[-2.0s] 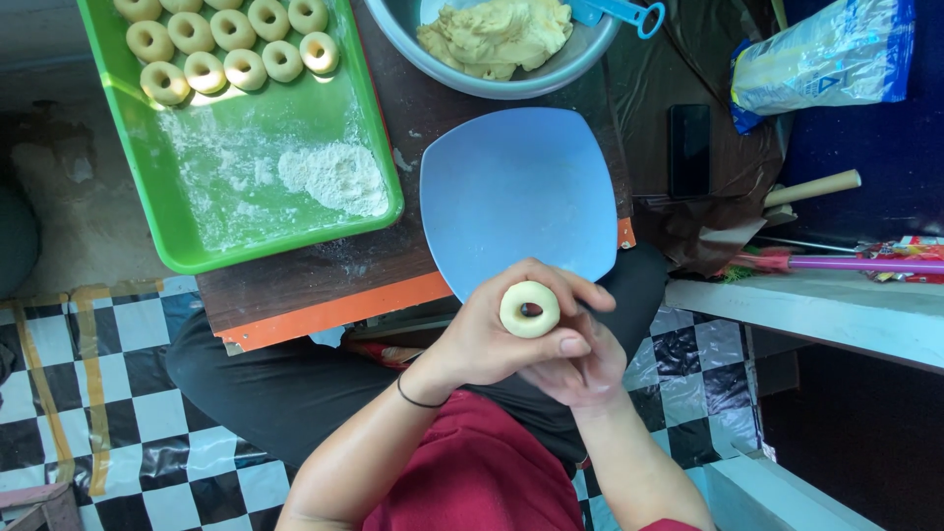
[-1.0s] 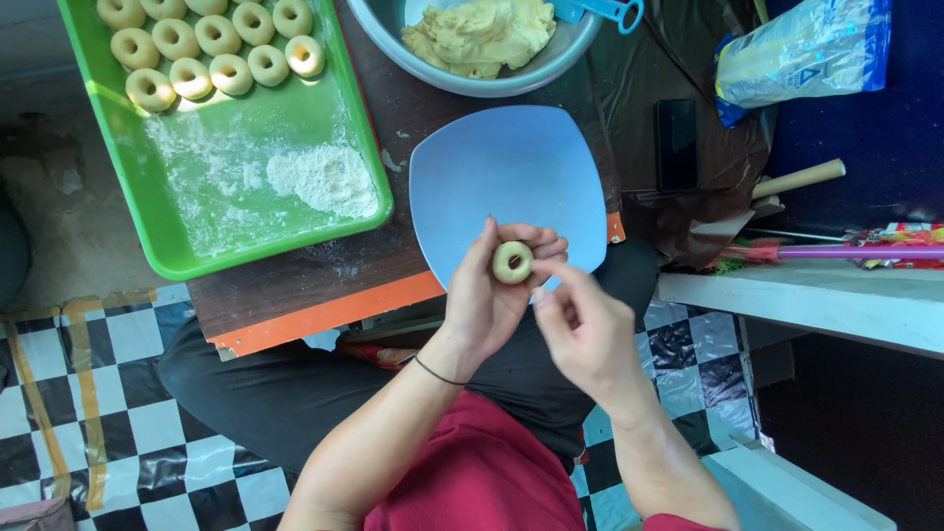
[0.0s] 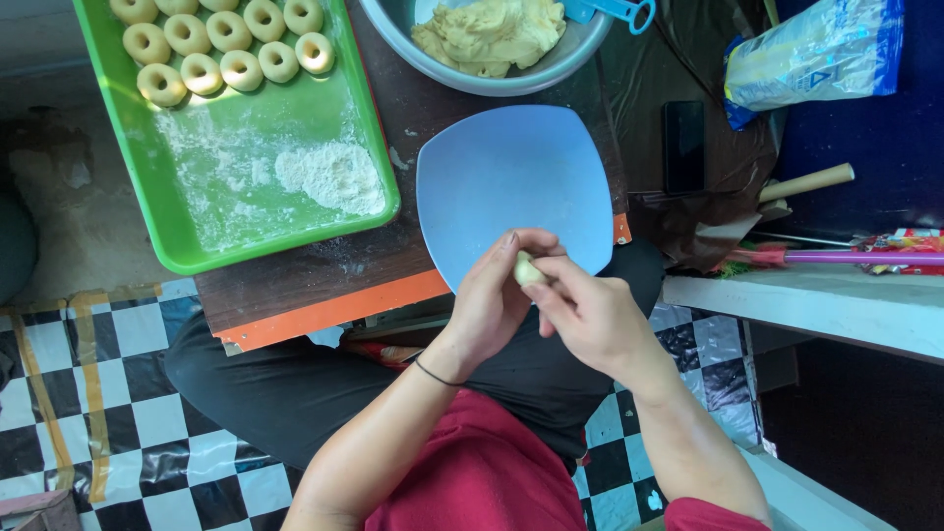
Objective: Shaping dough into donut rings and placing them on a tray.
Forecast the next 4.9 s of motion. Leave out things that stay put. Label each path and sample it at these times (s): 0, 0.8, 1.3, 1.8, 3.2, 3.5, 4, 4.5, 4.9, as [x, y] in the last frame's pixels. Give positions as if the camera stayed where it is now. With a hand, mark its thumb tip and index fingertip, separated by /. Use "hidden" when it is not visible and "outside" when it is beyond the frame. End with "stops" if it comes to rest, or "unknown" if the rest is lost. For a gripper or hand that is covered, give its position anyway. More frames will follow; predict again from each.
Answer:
dough ring: [528, 271] [541, 276] [533, 260] [513, 268] [494, 269] stops
left hand: [511, 238]/[556, 236] [550, 280]/[540, 246] [528, 257]/[541, 233] [493, 237]/[535, 226] [492, 234]/[511, 226] [485, 221]/[500, 257] [498, 237]/[508, 201] [494, 232]/[515, 210] [493, 229]/[514, 216]
right hand: [529, 289]/[523, 284] [540, 274]/[539, 252] [544, 266]/[543, 246] [508, 282]/[514, 264] [517, 303]/[499, 291] [517, 303]/[497, 290] [504, 320]/[489, 263] [522, 293]/[502, 280] [538, 313]/[511, 270]

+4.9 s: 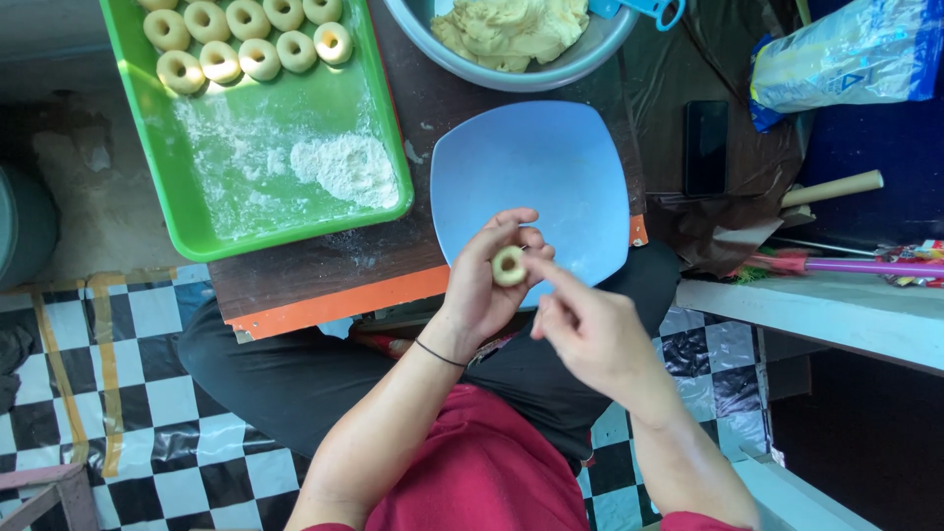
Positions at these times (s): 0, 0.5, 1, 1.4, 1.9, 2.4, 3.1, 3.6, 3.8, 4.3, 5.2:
dough ring: [509, 265] [515, 278] [530, 254] [534, 253] [521, 250] [505, 256] [582, 188] [520, 193] [481, 153] [251, 116] [210, 112]
left hand: [506, 224]/[528, 212] [494, 218]/[556, 214] [534, 260]/[531, 250] [531, 253]/[529, 260] [514, 243]/[517, 251] [484, 217]/[517, 224] [448, 241]/[455, 212] [266, 253]/[252, 229] [252, 253]/[227, 224] [240, 250]/[218, 220] [269, 232]/[242, 196]
right hand: [550, 310]/[524, 266] [516, 270]/[519, 254] [542, 255]/[543, 226] [545, 246]/[535, 227] [533, 253]/[529, 236] [527, 276]/[519, 251] [555, 209]/[552, 190] [529, 198]/[526, 188] [507, 174]/[460, 154] [252, 135]/[241, 122] [431, 169]/[434, 166]

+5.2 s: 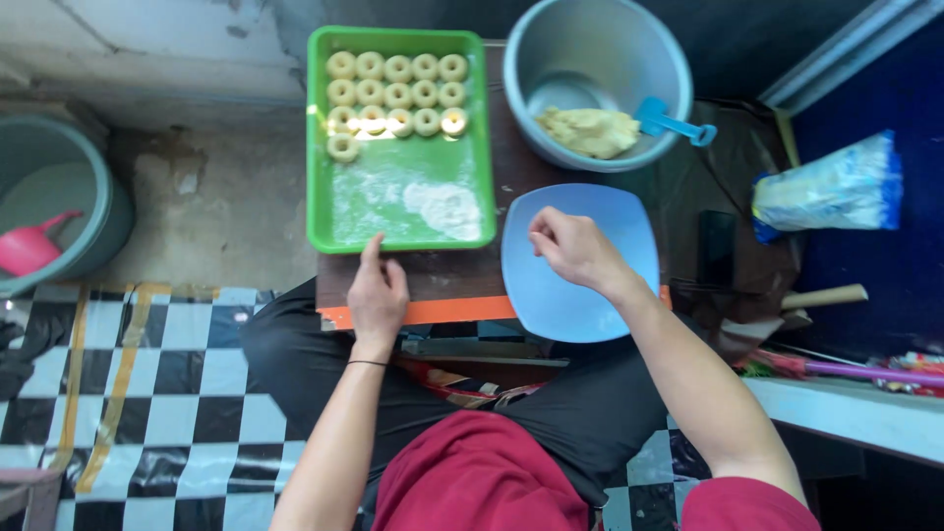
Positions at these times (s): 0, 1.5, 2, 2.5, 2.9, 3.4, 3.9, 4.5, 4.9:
blue spatula: [671, 124] [701, 86] [705, 55] [704, 63] [733, 83] [688, 211] [690, 156] [716, 133] [683, 147]
grey mixing bowl: [596, 83] [596, 83] [596, 83] [596, 83] [596, 83] [596, 83] [636, 111] [676, 127] [676, 127]
large lump of dough: [588, 131] [588, 131] [602, 152] [590, 160] [600, 148] [555, 154] [628, 151] [627, 134] [632, 146]
left hand: [392, 266]/[383, 235] [459, 279]/[458, 255] [610, 174]/[630, 148] [604, 163]/[615, 151] [613, 130]/[632, 113] [605, 155]/[599, 150] [653, 134]/[650, 117] [642, 110]/[642, 91] [651, 113]/[652, 96]
right hand: [536, 242]/[537, 241] [735, 132]/[735, 126] [705, 114]/[708, 107] [700, 125]/[702, 118] [716, 144]/[724, 126] [690, 248]/[677, 233] [678, 160]/[700, 152] [717, 168]/[704, 175] [684, 177]/[669, 180]

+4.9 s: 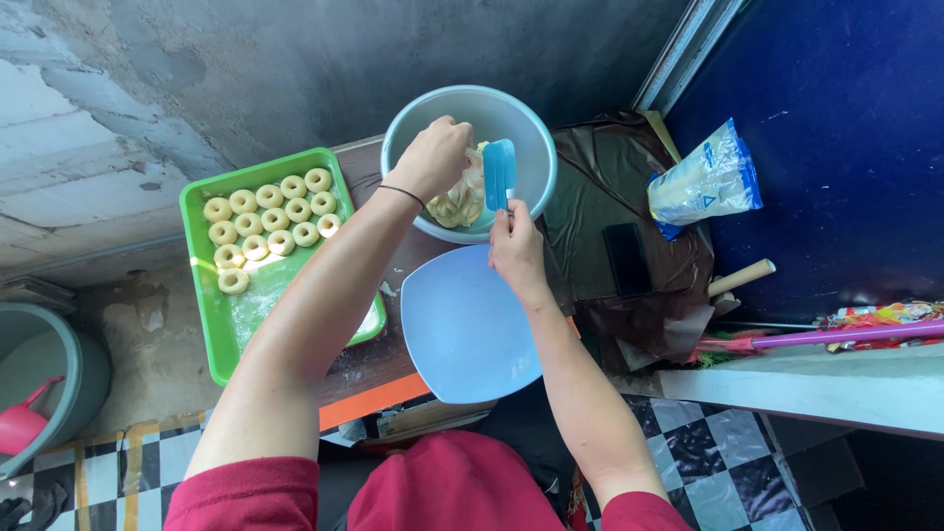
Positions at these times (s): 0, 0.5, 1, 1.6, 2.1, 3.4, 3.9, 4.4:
blue spatula: [500, 184] [494, 177] [474, 198] [483, 163] [456, 216] [514, 236] stops
large lump of dough: [457, 196] [457, 203] [445, 202] [450, 211] [477, 230] stops
small piece of dough: hidden hidden hidden hidden [477, 119] [479, 358] [479, 365] [487, 342]
left hand: [466, 161]/[463, 146] [474, 167]/[466, 155] [457, 168]/[448, 158] [478, 172]/[475, 163] [481, 114]/[478, 113] [480, 370]/[478, 364] [468, 351]/[474, 349] [460, 345]/[457, 325]
right hand: [500, 214]/[492, 220] [491, 206]/[482, 216] [471, 218]/[460, 237] [477, 181]/[463, 192] [458, 232]/[456, 246] [493, 346]/[486, 338] [495, 361]/[499, 337] [495, 346]/[494, 330]

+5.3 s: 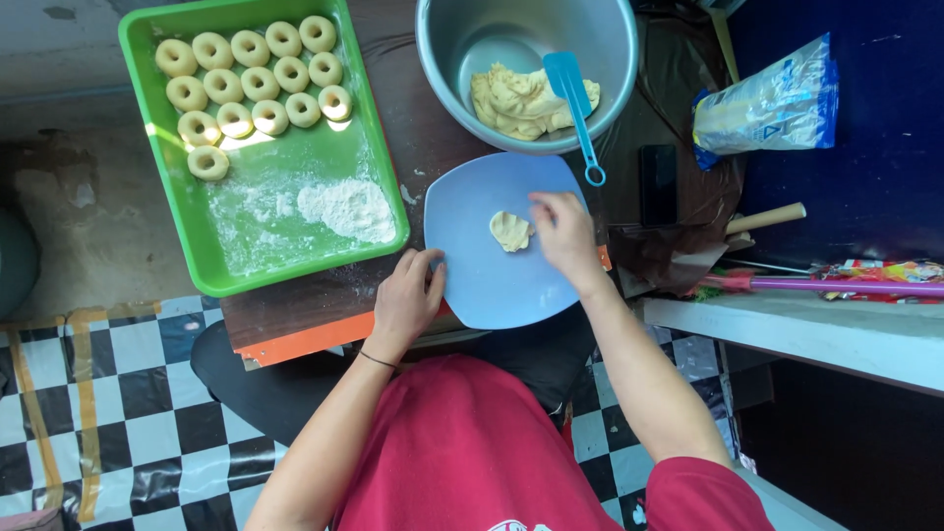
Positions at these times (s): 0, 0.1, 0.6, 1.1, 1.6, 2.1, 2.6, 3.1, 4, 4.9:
blue spatula: [575, 111] [575, 111] [575, 111] [575, 111] [575, 111] [575, 111] [575, 95] [538, 123] stops
right hand: [534, 210]/[529, 199] [514, 230]/[518, 212] [507, 253]/[505, 233] [507, 236]/[503, 227] [535, 245]/[518, 220] [520, 256]/[514, 214] [589, 124]/[593, 115] [611, 63]/[610, 52] [605, 79]/[598, 65] [526, 258]/[508, 223]

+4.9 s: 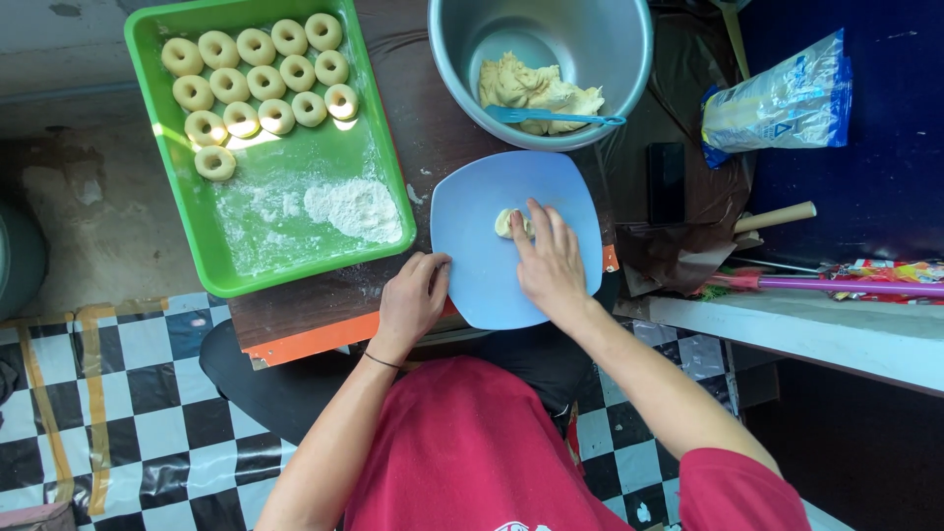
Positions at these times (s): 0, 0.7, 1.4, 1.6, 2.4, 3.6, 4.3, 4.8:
small piece of dough: [510, 224] [509, 224] [508, 220] hidden hidden hidden [505, 223] [520, 205]
left hand: [446, 269]/[451, 262] [445, 271]/[449, 262] [559, 237]/[536, 261] [556, 220]/[535, 241] [547, 183]/[543, 206] [535, 199]/[519, 218] [493, 271]/[487, 273] [517, 215]/[503, 200]
right hand: [532, 254]/[514, 218] [519, 235]/[520, 219] [567, 240]/[550, 238] [578, 260]/[563, 253] [610, 280]/[631, 303] [557, 186]/[582, 216] [515, 178]/[511, 211] [523, 214]/[523, 193]

